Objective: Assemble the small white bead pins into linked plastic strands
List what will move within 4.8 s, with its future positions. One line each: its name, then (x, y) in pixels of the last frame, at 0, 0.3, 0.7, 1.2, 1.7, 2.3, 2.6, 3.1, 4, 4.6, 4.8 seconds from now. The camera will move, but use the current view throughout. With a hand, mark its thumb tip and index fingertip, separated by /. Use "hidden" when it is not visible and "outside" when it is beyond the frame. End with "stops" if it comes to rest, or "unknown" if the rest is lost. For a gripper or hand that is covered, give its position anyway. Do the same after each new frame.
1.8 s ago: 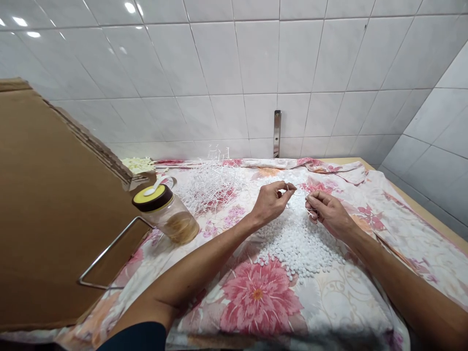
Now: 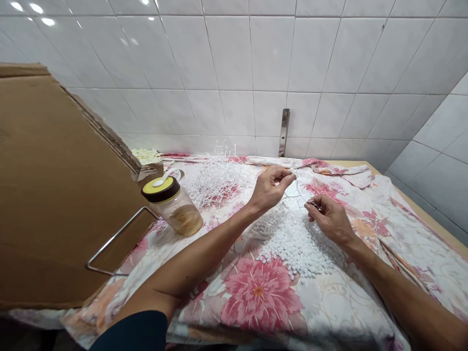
white plastic strand with bead pins: (295, 189) (300, 190) (302, 193) (300, 193) (301, 193) (302, 192) (288, 176) (278, 176) (304, 206) stops
left hand: (296, 177)/(294, 180) (301, 178)/(295, 184) (303, 179)/(295, 184) (304, 180)/(295, 182) (304, 183)/(297, 187) (303, 178)/(298, 184) (291, 163)/(289, 169) (285, 163)/(283, 172) (305, 205)/(301, 213) (305, 207)/(302, 212) (306, 206)/(304, 207)
right hand: (306, 204)/(310, 208) (308, 202)/(313, 206) (310, 203)/(313, 207) (311, 203)/(314, 207) (312, 202)/(314, 205) (313, 202)/(314, 206) (306, 208)/(309, 194) (314, 203)/(315, 192) (308, 207)/(307, 207) stops

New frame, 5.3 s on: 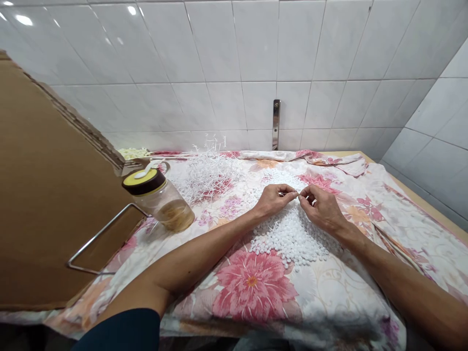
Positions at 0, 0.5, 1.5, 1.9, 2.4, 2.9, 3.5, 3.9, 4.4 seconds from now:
white plastic strand with bead pins: (298, 195) (297, 195) (295, 196) (283, 188) (293, 192) (294, 196) (301, 196) (297, 192) (298, 194)
left hand: (298, 194)/(297, 197) (299, 194)/(297, 198) (295, 194)/(296, 196) (286, 186)/(288, 188) (299, 187)/(298, 188) (303, 189)/(300, 192) (311, 195)/(301, 198) (306, 191)/(299, 195) (302, 193)/(299, 197)
right hand: (302, 198)/(303, 199) (296, 198)/(302, 199) (302, 200)/(302, 202) (296, 207)/(297, 209) (298, 197)/(301, 194) (295, 194)/(300, 200) (306, 196)/(308, 198) (307, 188)/(309, 189) (302, 192)/(301, 193)

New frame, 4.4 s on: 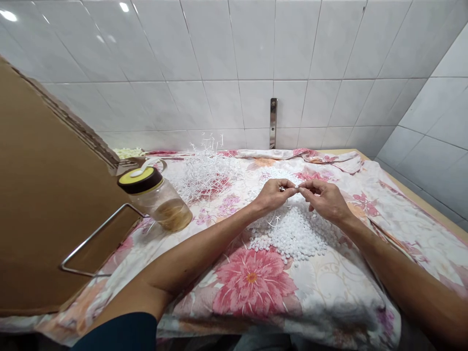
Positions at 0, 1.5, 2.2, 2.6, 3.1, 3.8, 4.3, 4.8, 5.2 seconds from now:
left hand: (299, 190)/(296, 194) (292, 195)/(292, 198) (293, 199)/(296, 200) stops
right hand: (300, 189)/(298, 190) (312, 189)/(310, 187) (305, 199)/(303, 198) (297, 201)/(297, 197) stops

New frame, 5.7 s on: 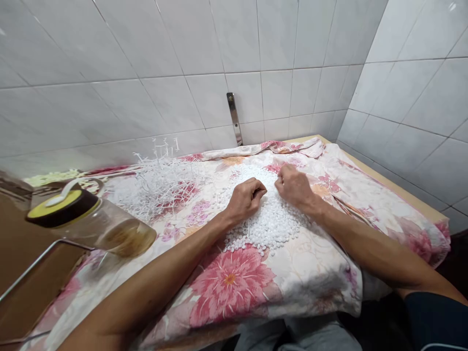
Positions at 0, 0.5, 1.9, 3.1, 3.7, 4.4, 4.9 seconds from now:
white plastic strand with bead pins: (263, 195) (258, 185) (256, 188) (273, 182) (266, 172) (263, 167) (246, 170)
left hand: (264, 191)/(265, 195) (260, 178)/(260, 184) (260, 175)/(261, 183) (261, 190)/(259, 183) (249, 166)/(241, 168) (249, 167)/(244, 175) (255, 167)/(250, 177)
right hand: (283, 178)/(280, 178) (273, 182)/(271, 181) (256, 192)/(263, 199) (273, 166)/(275, 173) (275, 165)/(277, 174) (279, 161)/(283, 170) (266, 179)/(265, 167)

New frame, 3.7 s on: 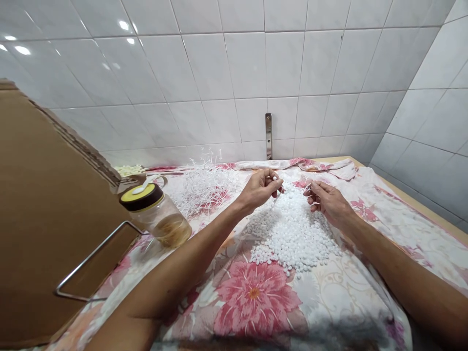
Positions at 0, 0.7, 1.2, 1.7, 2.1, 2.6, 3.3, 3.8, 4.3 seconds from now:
white plastic strand with bead pins: (300, 188) (297, 183) (281, 184) (288, 186) (277, 183) (277, 175) (276, 183) (284, 189) (287, 191)
left hand: (286, 180)/(277, 182) (286, 181)/(279, 189) (292, 182)/(284, 191) (295, 185)/(288, 191) (285, 176)/(278, 183) (283, 172)/(279, 177) (286, 184)/(284, 190) (291, 189)/(287, 196) (292, 192)/(290, 196)
right hand: (309, 182)/(309, 191) (314, 179)/(315, 188) (300, 195)/(300, 183) (306, 191)/(302, 194) (313, 187)/(310, 188) (307, 189)/(304, 190) (300, 193)/(294, 195) (294, 190)/(296, 188) (293, 191)/(299, 200)

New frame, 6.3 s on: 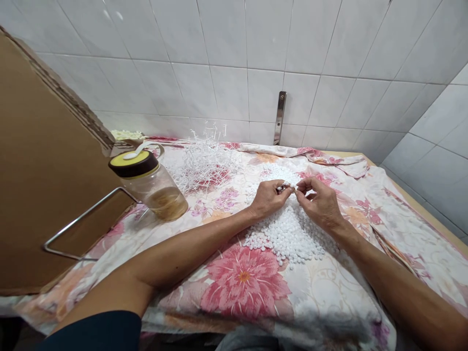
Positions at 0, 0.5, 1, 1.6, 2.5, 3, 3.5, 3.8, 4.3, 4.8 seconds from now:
white plastic strand with bead pins: (290, 187) (288, 188) (279, 180) (290, 188) (278, 181) (288, 184) (286, 186) (274, 179) (287, 186) (289, 189)
left hand: (294, 190)/(292, 193) (292, 190)/(291, 194) (288, 179)/(284, 186) (297, 192)/(289, 199) (290, 180)/(287, 185) (297, 188)/(293, 188) (294, 188)/(292, 190) (286, 180)/(284, 181) (295, 190)/(291, 193) (294, 193)/(289, 199)
right hand: (299, 191)/(299, 189) (297, 194)/(300, 192) (290, 200)/(292, 200) (298, 190)/(298, 187) (292, 195)/(294, 194) (291, 188)/(299, 187) (297, 195)/(299, 194) (286, 205)/(284, 206) (298, 190)/(297, 186) (298, 191)/(300, 192)

